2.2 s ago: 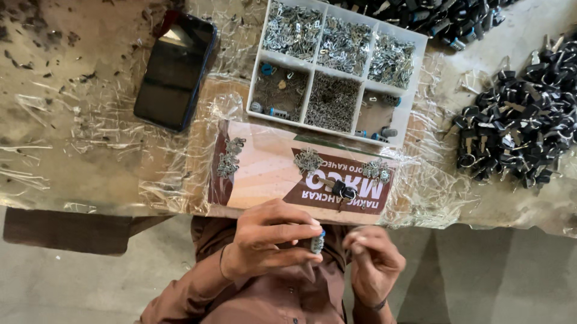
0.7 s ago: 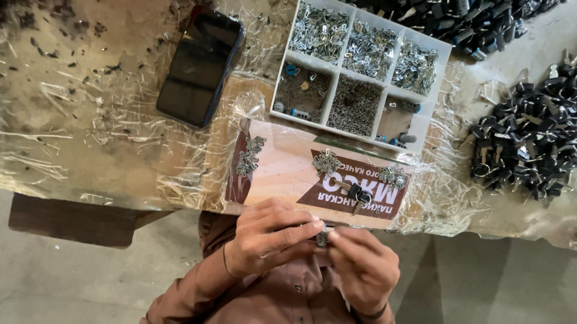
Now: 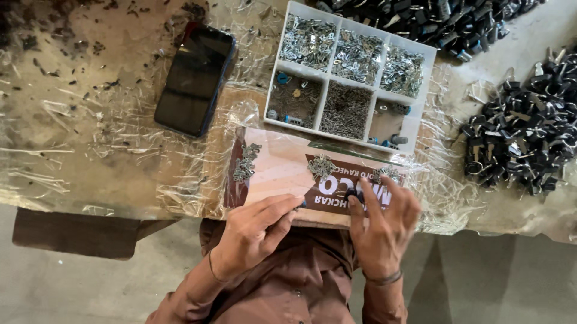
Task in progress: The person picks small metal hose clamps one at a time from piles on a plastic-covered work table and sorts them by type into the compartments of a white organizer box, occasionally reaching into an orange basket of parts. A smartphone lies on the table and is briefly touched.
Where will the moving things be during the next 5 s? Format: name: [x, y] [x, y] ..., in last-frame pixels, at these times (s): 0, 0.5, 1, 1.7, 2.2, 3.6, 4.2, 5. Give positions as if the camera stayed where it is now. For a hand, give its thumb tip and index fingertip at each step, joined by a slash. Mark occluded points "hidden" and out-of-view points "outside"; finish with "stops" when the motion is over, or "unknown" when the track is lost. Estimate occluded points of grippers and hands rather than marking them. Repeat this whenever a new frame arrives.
grey lock cylinder with blue cap: [299, 204] [301, 210] [313, 212] [291, 208] [302, 227] [304, 234] hidden hidden
black-headed keys on a ring: [354, 195] [325, 223] [341, 205] [320, 202] [345, 228] [326, 233] hidden hidden
left hand: [290, 214]/[299, 196] [297, 215]/[301, 198] [310, 228]/[320, 215] [291, 213]/[289, 201] [302, 233]/[303, 218] [304, 239]/[303, 231] [307, 229]/[295, 211] [305, 210]/[297, 200]
right hand: [357, 198]/[368, 185] [334, 194]/[341, 192] [334, 184]/[340, 181] [313, 203]/[329, 190] [342, 229]/[355, 219] [321, 239]/[325, 232] [411, 179]/[412, 155] [511, 113]/[519, 114]

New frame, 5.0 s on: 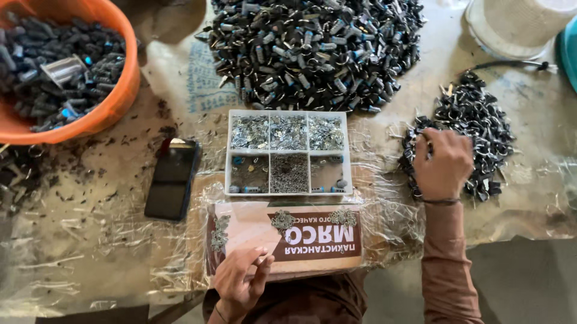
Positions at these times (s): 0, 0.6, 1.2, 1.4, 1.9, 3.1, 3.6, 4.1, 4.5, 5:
black-headed keys on a ring: hidden [457, 119] [399, 176] [379, 195] [328, 245] [312, 236] [315, 236] stops
grey lock cylinder with blue cap: hidden hidden hidden hidden hidden [276, 222] [306, 224] [276, 189] [268, 175] [271, 180]
left hand: [270, 255]/[259, 248] [269, 257]/[260, 251] [273, 258]/[265, 253] [289, 265]/[276, 241] [281, 236]/[263, 207] [261, 235]/[279, 207] [302, 235]/[297, 210] [282, 196]/[275, 170] [277, 187]/[263, 161] [276, 188]/[266, 167]
right hand: [418, 137]/[425, 136] [444, 112]/[443, 107] [380, 240]/[367, 241] [333, 262]/[320, 255] [325, 250]/[324, 237] [304, 232]/[310, 216] [314, 227]/[313, 212] [306, 188]/[299, 172] [287, 161]/[291, 155] [289, 181]/[291, 168]

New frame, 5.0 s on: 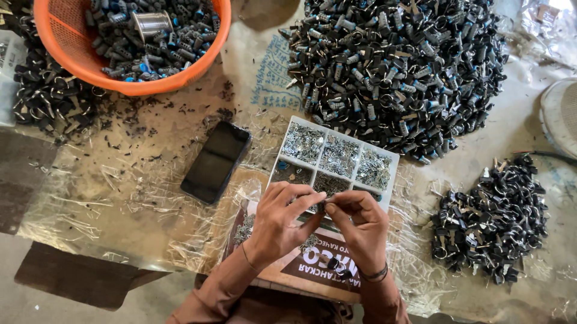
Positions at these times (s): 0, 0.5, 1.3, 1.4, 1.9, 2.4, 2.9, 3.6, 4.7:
right hand: [331, 208]/[337, 197] [341, 202]/[347, 188] [331, 205]/[329, 202] [331, 205]/[329, 202] [334, 208]/[333, 207] [331, 213]/[329, 208] [330, 212]/[330, 209] [331, 219]/[331, 212] [329, 217]/[329, 210]

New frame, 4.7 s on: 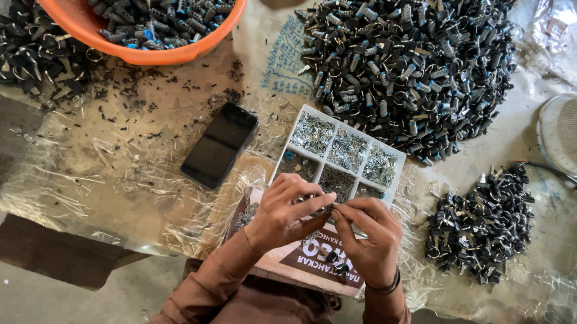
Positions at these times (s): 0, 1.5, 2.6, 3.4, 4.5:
left hand: [329, 216]/[333, 196] [328, 209]/[324, 187] [329, 216]/[332, 194] [328, 213]/[325, 192] [329, 209]/[331, 191]

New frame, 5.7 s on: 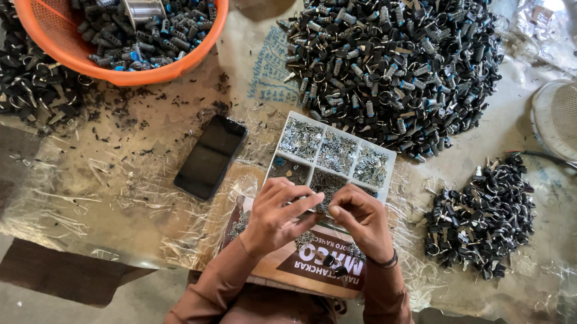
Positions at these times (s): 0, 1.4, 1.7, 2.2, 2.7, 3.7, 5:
grey lock cylinder with blue cap: [319, 205] [317, 196] [319, 197] [318, 202] [316, 199] [316, 212] [328, 307]
left hand: [318, 215]/[321, 194] [316, 207]/[317, 185] [319, 206]/[319, 186] [316, 207]/[321, 189] [317, 208]/[317, 187] [319, 222]/[318, 200] [325, 318]/[331, 296]
right hand: [333, 209]/[333, 211] [326, 204]/[325, 198] [327, 201]/[327, 197] [326, 205]/[325, 201] [328, 197]/[329, 198] [324, 218]/[327, 207] [346, 281]/[352, 281]

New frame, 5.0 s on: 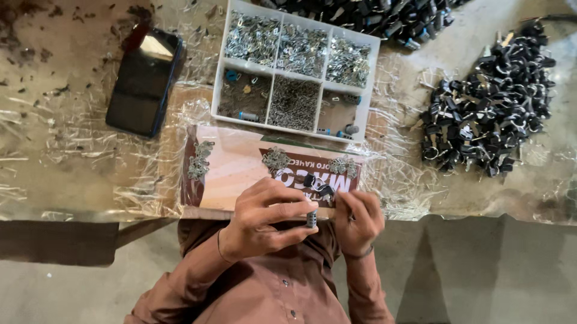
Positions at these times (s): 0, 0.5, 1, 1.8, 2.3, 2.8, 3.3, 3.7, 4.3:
grey lock cylinder with blue cap: [311, 218] [313, 231] [290, 232] [284, 250] [259, 228] [238, 218] [179, 214] [163, 218] [244, 229]
left hand: [311, 231]/[312, 205] [312, 247]/[314, 220] [292, 247]/[291, 218] [279, 264]/[279, 240] [258, 244]/[255, 214] [244, 230]/[232, 205] [192, 224]/[168, 202] [175, 226]/[150, 207] [246, 244]/[241, 217]
right hand: [338, 193]/[344, 192] [344, 243]/[347, 234] [321, 235]/[327, 230] [301, 248]/[302, 234] [313, 217]/[335, 194] [306, 219]/[331, 199] [228, 212]/[232, 188] [231, 211]/[241, 178] [272, 222]/[277, 221]

